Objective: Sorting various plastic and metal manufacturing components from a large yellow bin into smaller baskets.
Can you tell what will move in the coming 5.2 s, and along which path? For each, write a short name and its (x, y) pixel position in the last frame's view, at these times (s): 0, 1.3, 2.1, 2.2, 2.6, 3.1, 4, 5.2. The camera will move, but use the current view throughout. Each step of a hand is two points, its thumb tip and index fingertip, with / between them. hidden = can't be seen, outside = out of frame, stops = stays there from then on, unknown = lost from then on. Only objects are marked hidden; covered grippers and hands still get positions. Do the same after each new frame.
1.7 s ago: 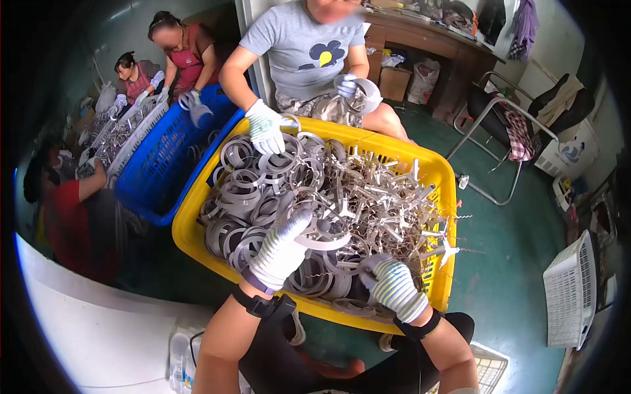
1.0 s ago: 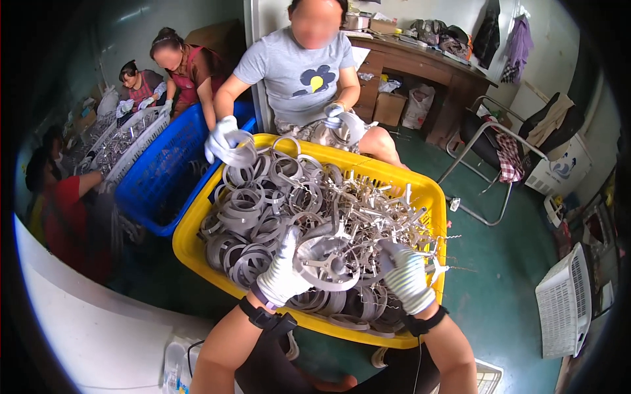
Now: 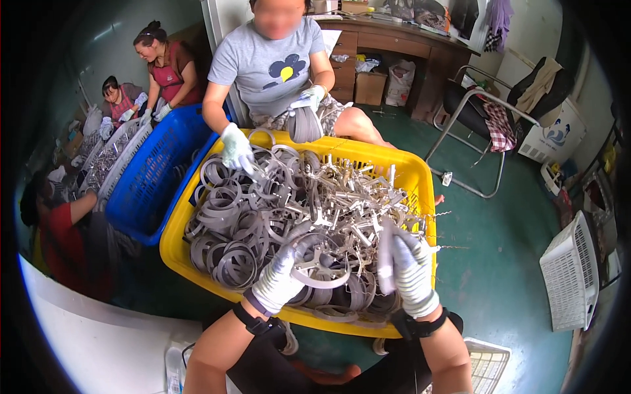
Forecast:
three-pronged metal holder with grey rings: (320, 268) (332, 267) (293, 242) (302, 258) (337, 281) (347, 269) (339, 263) (483, 374)
grey ring: (385, 256) (335, 260) hidden hidden hidden hidden hidden hidden
left hand: (283, 246)/(309, 227) (300, 251)/(325, 236) (246, 219)/(292, 217) (254, 220)/(306, 226) (296, 247)/(344, 250) (318, 265)/(333, 245) (308, 255)/(326, 232) (337, 270)/(344, 264)
right hand: (396, 239)/(387, 230) (361, 260)/(351, 247) (366, 282)/(364, 272) (375, 267)/(372, 255) (379, 247)/(383, 225) (383, 245)/(376, 235) (373, 248)/(364, 245) (458, 386)/(457, 385)

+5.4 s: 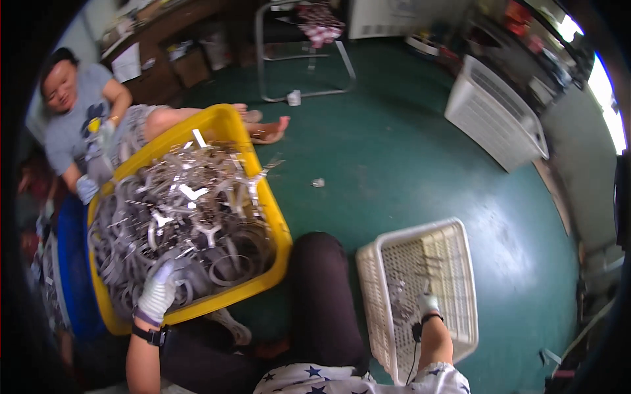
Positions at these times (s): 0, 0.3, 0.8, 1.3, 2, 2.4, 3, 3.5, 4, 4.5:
three-pronged metal holder with grey rings: (430, 271) (427, 286) hidden hidden hidden hidden hidden hidden hidden hidden
grey ring: hidden hidden hidden (234, 260) (234, 265) (178, 207) (191, 230) (204, 239) (181, 247) (182, 248)
left hand: (170, 257)/(182, 248) (187, 262)/(194, 258) (230, 267)/(224, 268) (221, 278)/(212, 269) (158, 249)/(160, 224) (170, 237)/(166, 218) (143, 236)/(180, 226) (173, 241)/(192, 231) (152, 250)/(167, 220) (158, 250)/(165, 221)
right hand: (423, 294)/(425, 297) (427, 295)/(430, 297) (424, 250)/(425, 234) (234, 270)/(233, 270) (230, 238)/(225, 226) (178, 187)/(177, 183) (186, 217)/(183, 214) (197, 219)/(195, 213) (183, 224)/(180, 216) (180, 217)/(176, 224)

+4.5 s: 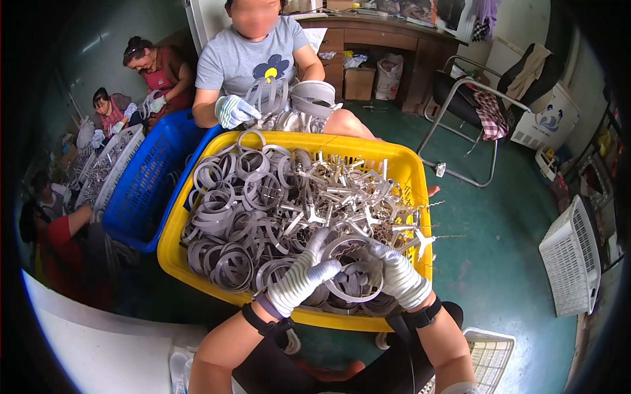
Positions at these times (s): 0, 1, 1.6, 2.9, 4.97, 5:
three-pronged metal holder with grey rings: (347, 268) (334, 263) (326, 251) (305, 238) (328, 260) (327, 262)
grey ring: (352, 269) (336, 269) (326, 256) (306, 242) hidden hidden
left hand: (338, 262)/(334, 230) (327, 261)/(336, 232) (308, 236)/(317, 227) (289, 229)/(296, 214) (307, 239)/(320, 231) (306, 237)/(320, 230)
right hand: (374, 244)/(348, 241) (384, 232)/(345, 249) (357, 256)/(340, 258) (358, 273)/(364, 263) (360, 247)/(342, 246) (359, 248)/(341, 247)

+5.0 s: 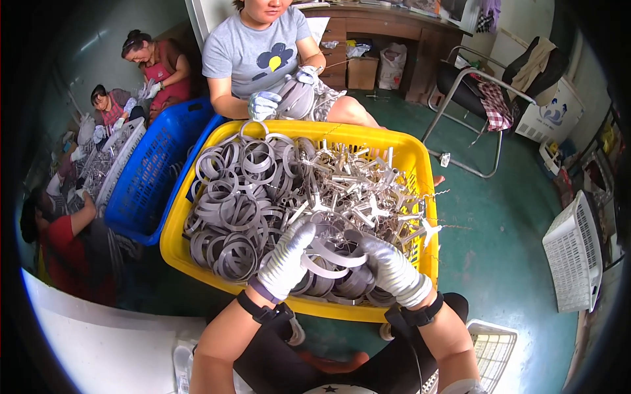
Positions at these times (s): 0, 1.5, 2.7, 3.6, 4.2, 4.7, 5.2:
three-pronged metal holder with grey rings: (332, 251) (280, 229) (341, 251) (335, 237) (491, 320) (474, 357) hidden
left hand: (311, 225)/(325, 219) (225, 199)/(285, 200) (329, 247)/(331, 224) (291, 218)/(318, 210) (318, 238)/(347, 224) (331, 243)/(337, 238) (303, 252)/(302, 250)
right hand: (365, 237)/(346, 236) (382, 219)/(380, 208) (374, 232)/(368, 225) (382, 231)/(369, 230) (450, 334)/(448, 325) (455, 350)/(455, 352) (467, 342)/(467, 345)

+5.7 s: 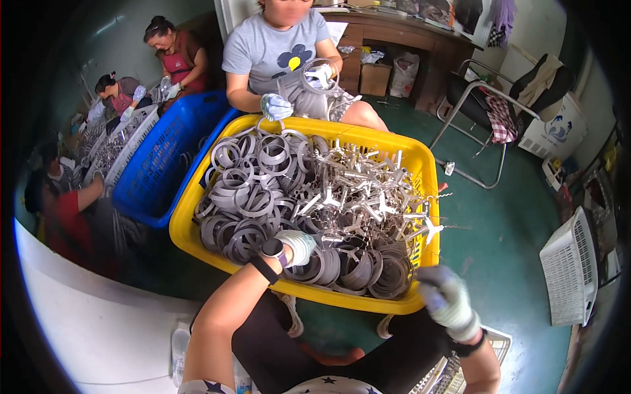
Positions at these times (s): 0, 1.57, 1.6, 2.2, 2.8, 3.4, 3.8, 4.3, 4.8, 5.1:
three-pronged metal holder: hidden (297, 213) (299, 215) (353, 262) (341, 251) (353, 269) (341, 243) (339, 242) (352, 254) (354, 254)
grey ring: hidden (345, 221) (349, 217) (383, 215) (345, 210) (401, 199) (371, 250) (375, 240) (380, 230) (382, 230)
left hand: (308, 259)/(303, 250) (274, 182)/(287, 180) (276, 183)/(292, 182) (338, 249)/(373, 214) (316, 227)/(363, 217) (344, 261)/(371, 223) (327, 222)/(343, 203) (322, 220)/(346, 199) (349, 235)/(371, 222) (349, 235)/(373, 227)
right hand: (425, 285)/(422, 274) (345, 255)/(343, 251) (351, 248)/(349, 244) (385, 221)/(388, 206) (384, 212)/(373, 209) (421, 192)/(416, 181) (388, 219)/(382, 210) (405, 208)/(403, 198) (380, 228)/(373, 218) (390, 216)/(381, 210)

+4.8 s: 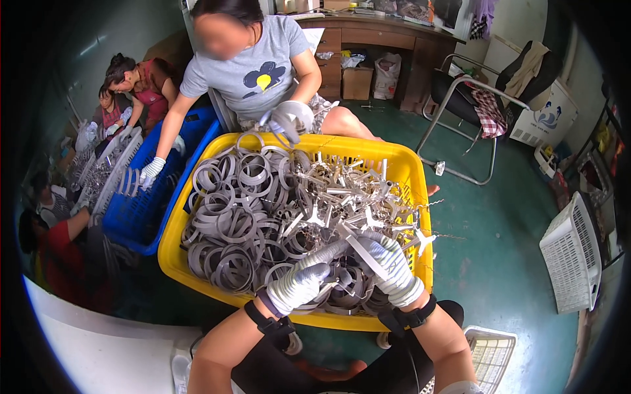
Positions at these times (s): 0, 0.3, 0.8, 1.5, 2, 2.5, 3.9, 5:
three-pronged metal holder: (333, 281) (335, 281) (325, 271) (326, 271) (330, 267) (334, 272) (344, 254) (330, 252)
grey ring: (363, 251) (365, 251) (344, 254) (349, 260) (338, 264) (333, 271) (344, 257) (330, 256)
left hand: (326, 264)/(353, 245) (327, 263)/(355, 250) (306, 234)/(335, 234) (332, 246)/(334, 224) (324, 248)/(333, 223) (322, 253)/(328, 226) (325, 257)/(331, 245) (326, 259)/(321, 217)
right hand: (362, 249)/(354, 238) (372, 236)/(362, 230) (363, 241)/(356, 237) (361, 245)/(355, 240) (363, 248)/(357, 244) (364, 251)/(347, 240) (369, 246)/(362, 238) (357, 256)/(344, 250)

